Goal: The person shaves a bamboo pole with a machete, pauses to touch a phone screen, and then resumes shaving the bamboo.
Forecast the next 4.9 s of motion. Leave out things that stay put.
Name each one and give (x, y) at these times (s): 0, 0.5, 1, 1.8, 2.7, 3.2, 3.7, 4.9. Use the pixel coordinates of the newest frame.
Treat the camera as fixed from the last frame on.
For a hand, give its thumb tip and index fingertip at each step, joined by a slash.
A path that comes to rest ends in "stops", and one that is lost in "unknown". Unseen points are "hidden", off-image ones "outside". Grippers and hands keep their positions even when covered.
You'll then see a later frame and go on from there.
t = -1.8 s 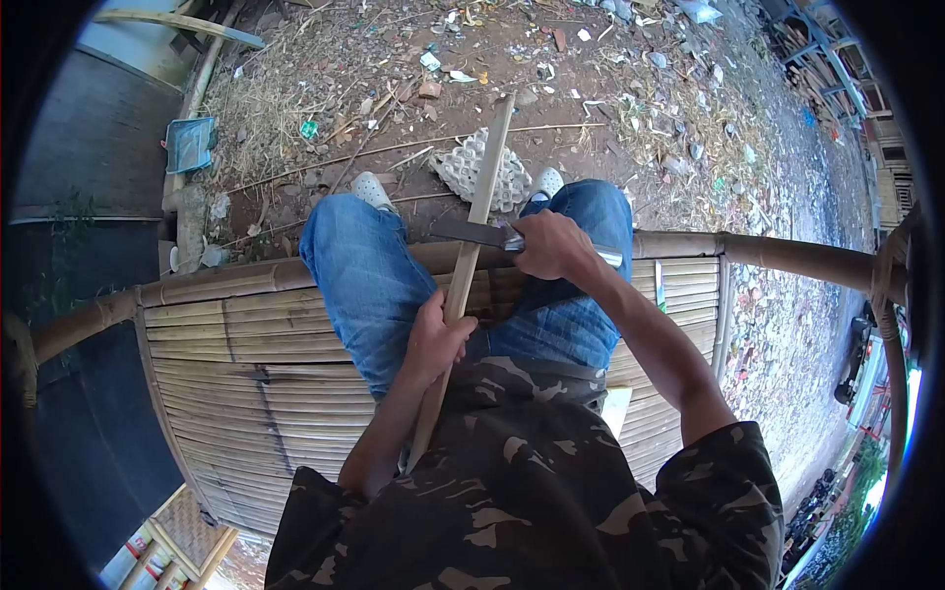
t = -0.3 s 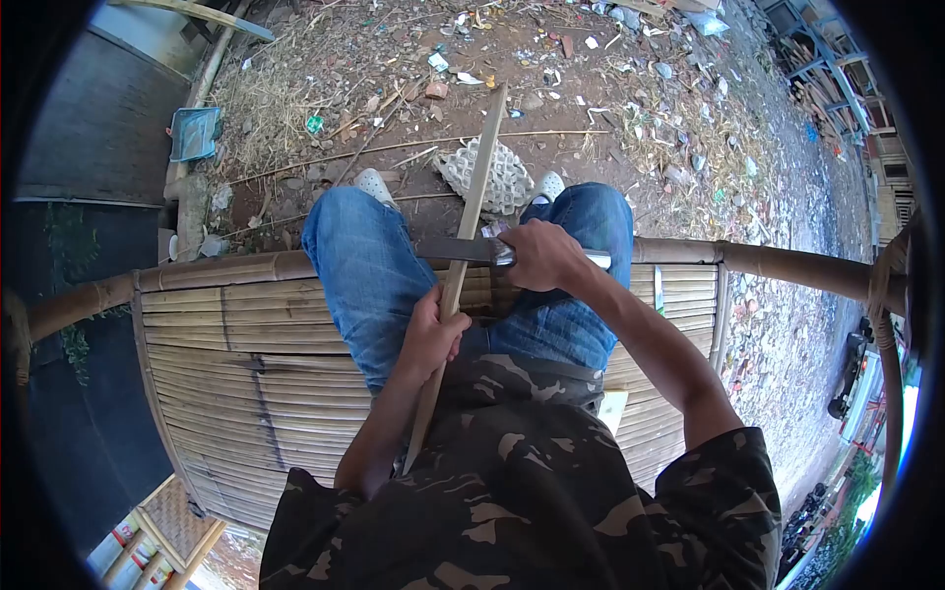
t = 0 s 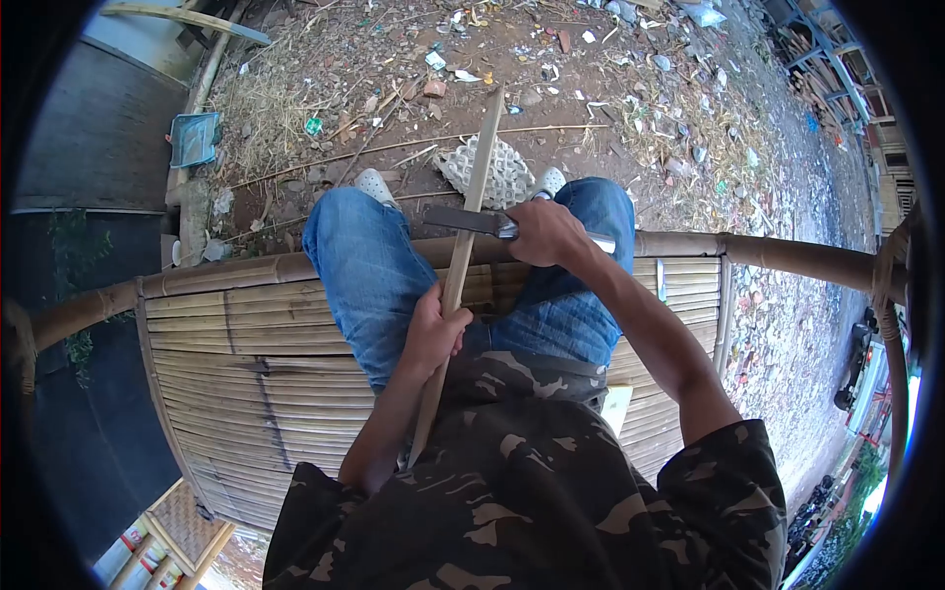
machete with metal handle: (502, 226) (505, 244) (510, 260) (523, 210) (508, 261) (506, 258) (503, 268) (508, 261)
left hand: (468, 311)/(465, 297) (477, 306)/(468, 296) (471, 311)/(464, 300) (477, 315)/(467, 304) (484, 295)/(476, 299) (481, 301)/(473, 298) (479, 305)/(472, 301) (484, 293)/(475, 293)
right hand: (519, 243)/(517, 227) (523, 260)/(517, 242) (529, 275)/(525, 260) (538, 224)/(539, 215) (527, 275)/(524, 262) (525, 274)/(522, 260) (523, 273)/(517, 260) (512, 278)/(497, 239)

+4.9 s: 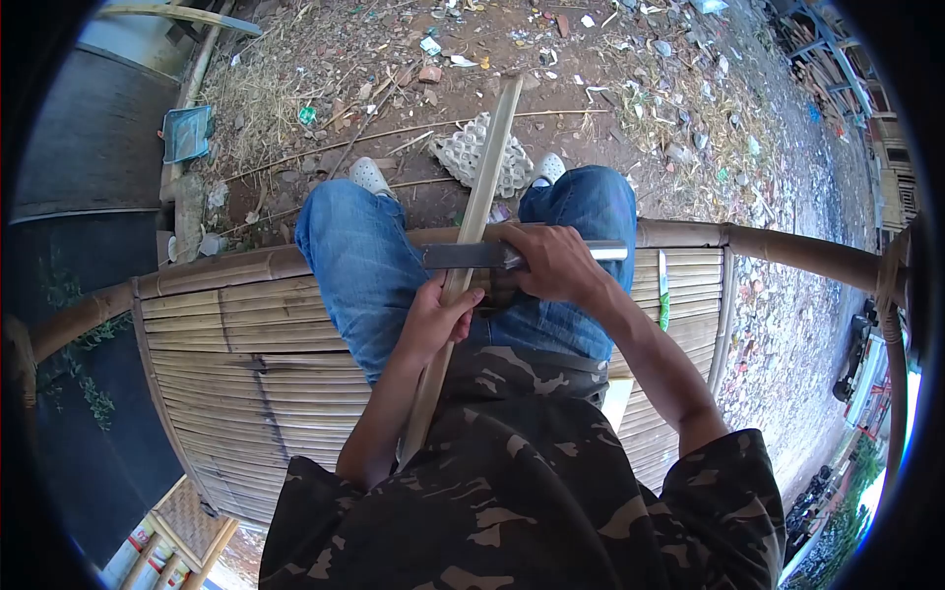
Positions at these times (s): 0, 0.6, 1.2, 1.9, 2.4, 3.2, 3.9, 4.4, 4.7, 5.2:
machete with metal handle: (506, 255) (518, 249) (515, 222) (510, 254) (508, 251) (505, 250) (510, 223) (507, 236) (507, 233) (510, 211)
left hand: (482, 288)/(472, 288) (480, 295)/(476, 284) (477, 298)/(468, 294) stops
right hand: (511, 272)/(495, 232) (526, 262)/(524, 245) (521, 238)/(522, 225) (516, 266)/(515, 249) (515, 264)/(507, 245) (511, 266)/(504, 245) (518, 236)/(515, 221) (514, 253)/(514, 237) (515, 250)/(515, 233) (516, 223)/(517, 209)

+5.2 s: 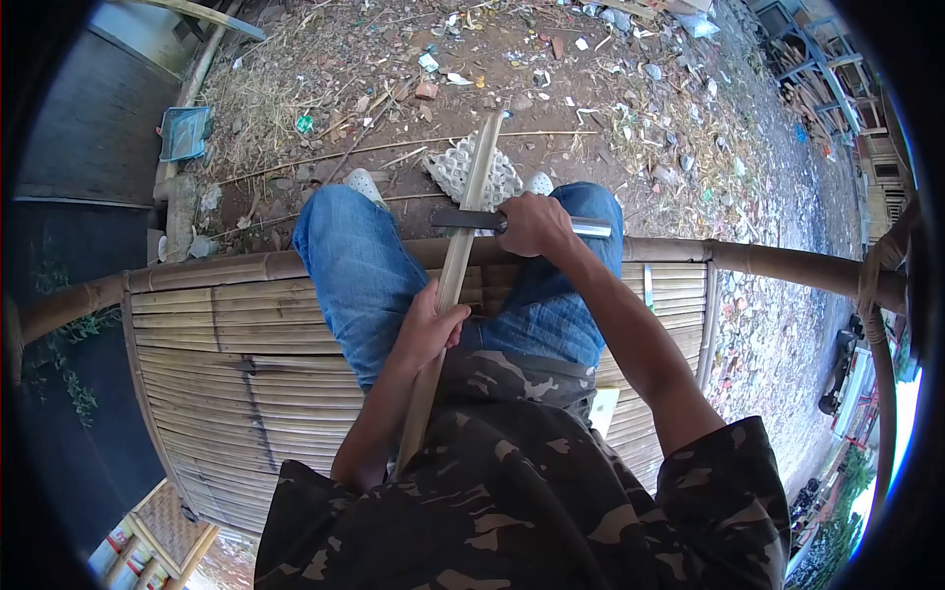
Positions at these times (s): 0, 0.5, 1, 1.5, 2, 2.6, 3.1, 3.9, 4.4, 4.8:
machete with metal handle: (503, 223) (497, 234) (504, 247) (494, 268) (493, 261) (500, 248) (510, 259) (520, 204) (507, 246) (503, 246)
right hand: (509, 234)/(510, 221) (500, 250)/(501, 236) (512, 257)/(511, 243) (504, 275)/(503, 260) (501, 272)/(500, 256) (507, 261)/(505, 244) (515, 272)/(512, 258) (526, 216)/(526, 205) (516, 260)/(514, 245) (509, 260)/(510, 245)

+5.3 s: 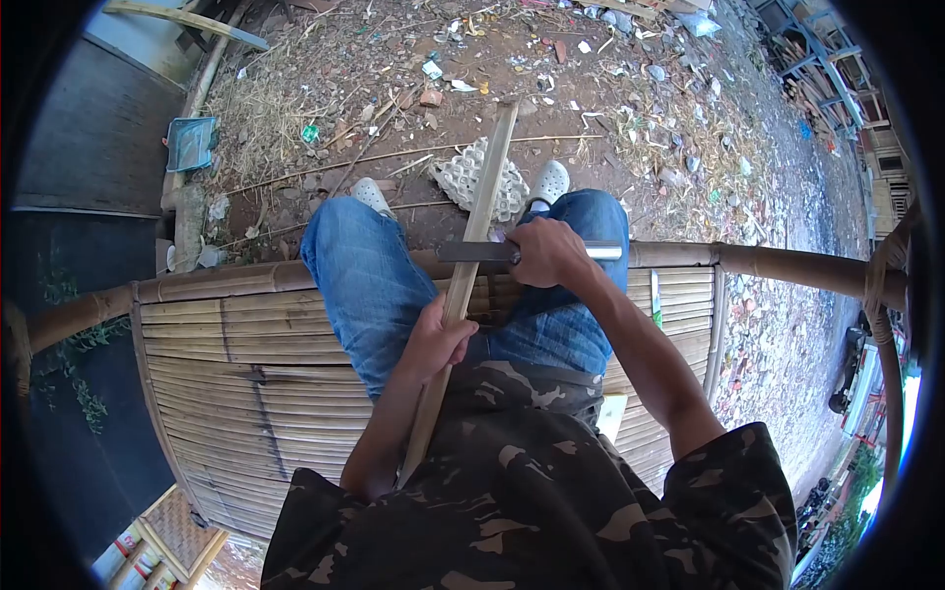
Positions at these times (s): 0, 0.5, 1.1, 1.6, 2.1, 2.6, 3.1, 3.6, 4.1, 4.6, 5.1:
machete with metal handle: (512, 252) (514, 224) (508, 267) (518, 221) (516, 216) (526, 205) (514, 259) (516, 203) (539, 206) (529, 209) (512, 259)
right hand: (522, 263)/(519, 247) (522, 235)/(523, 222) (521, 283)/(517, 264) (518, 232)/(519, 221) (521, 232)/(524, 221) (527, 217)/(532, 207) (521, 271)/(520, 256) (515, 217)/(518, 206) (543, 220)/(544, 211) (533, 222)/(534, 214) (519, 274)/(518, 256)

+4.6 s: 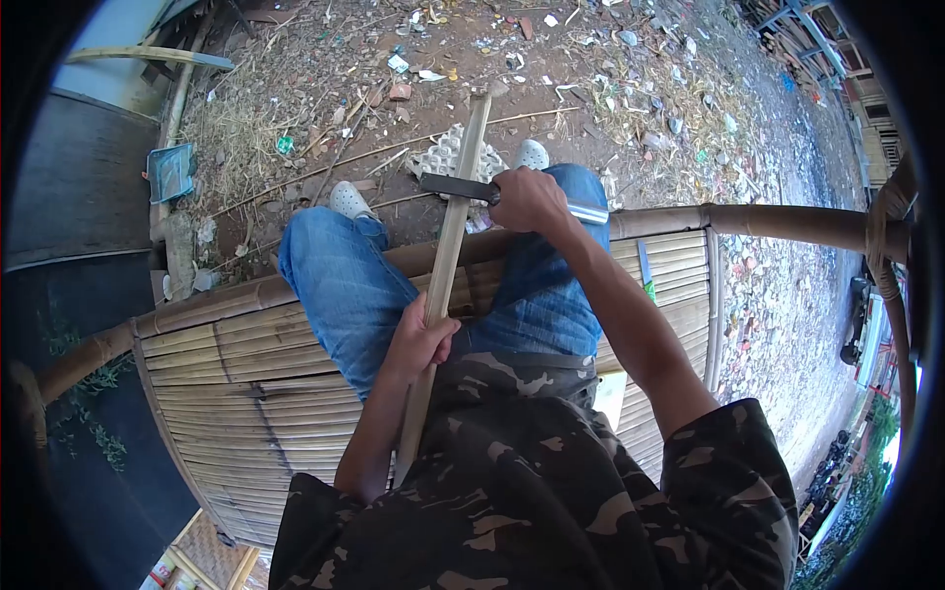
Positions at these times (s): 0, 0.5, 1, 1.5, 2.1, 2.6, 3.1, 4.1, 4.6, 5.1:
machete with metal handle: (496, 193) (483, 247) (495, 239) (491, 269) (487, 236) (485, 224) (477, 226) (481, 215) (474, 216) (489, 231)
right hand: (502, 207)/(503, 198) (491, 262)/(490, 244) (505, 250)/(503, 236) (502, 281)/(494, 261) (494, 253)/(492, 237) (488, 244)/(490, 226) (482, 242)/(485, 226) (487, 229)/(488, 216) (481, 226)/(482, 212) (494, 241)/(494, 227)

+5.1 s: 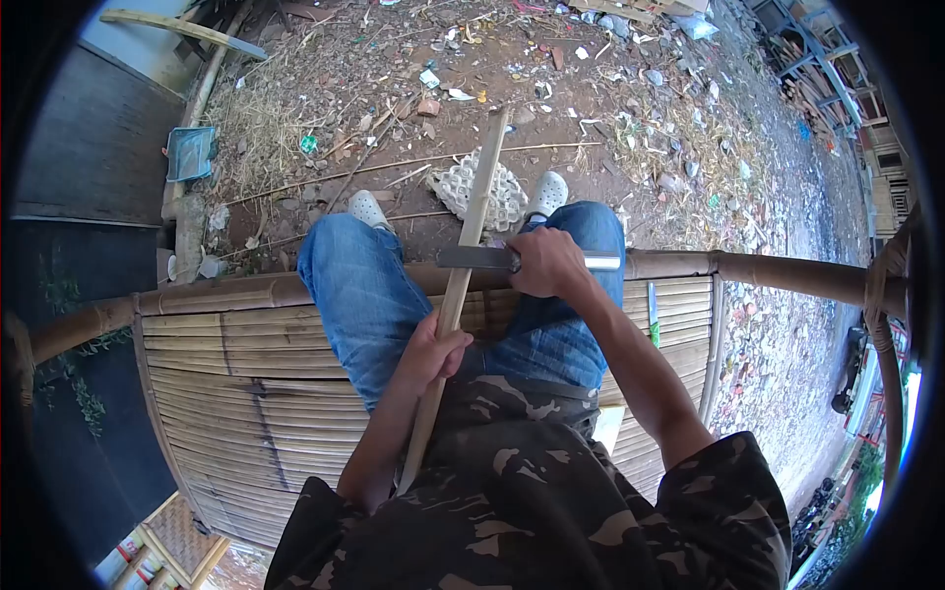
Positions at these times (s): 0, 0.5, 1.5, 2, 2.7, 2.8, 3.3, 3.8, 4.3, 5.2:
machete with metal handle: (514, 260) (509, 258) (507, 253) (515, 231) (530, 193) (517, 221) (517, 218) (535, 208) (545, 201) (547, 191)
left hand: (468, 336)/(465, 319) (466, 340)/(466, 323) (472, 347)/(470, 330) (471, 345)/(466, 330) (466, 347)/(460, 333) (467, 345)/(461, 333) (471, 348)/(467, 331) (472, 347)/(467, 331) (472, 358)/(469, 338) (476, 350)/(471, 324)
right hand: (517, 270)/(519, 256) (515, 261)/(513, 246) (516, 264)/(513, 250) (523, 242)/(521, 232) (532, 205)/(533, 196) (520, 234)/(518, 222) (526, 226)/(524, 215) (540, 220)/(539, 209) (542, 213)/(543, 203) (545, 198)/(547, 190)

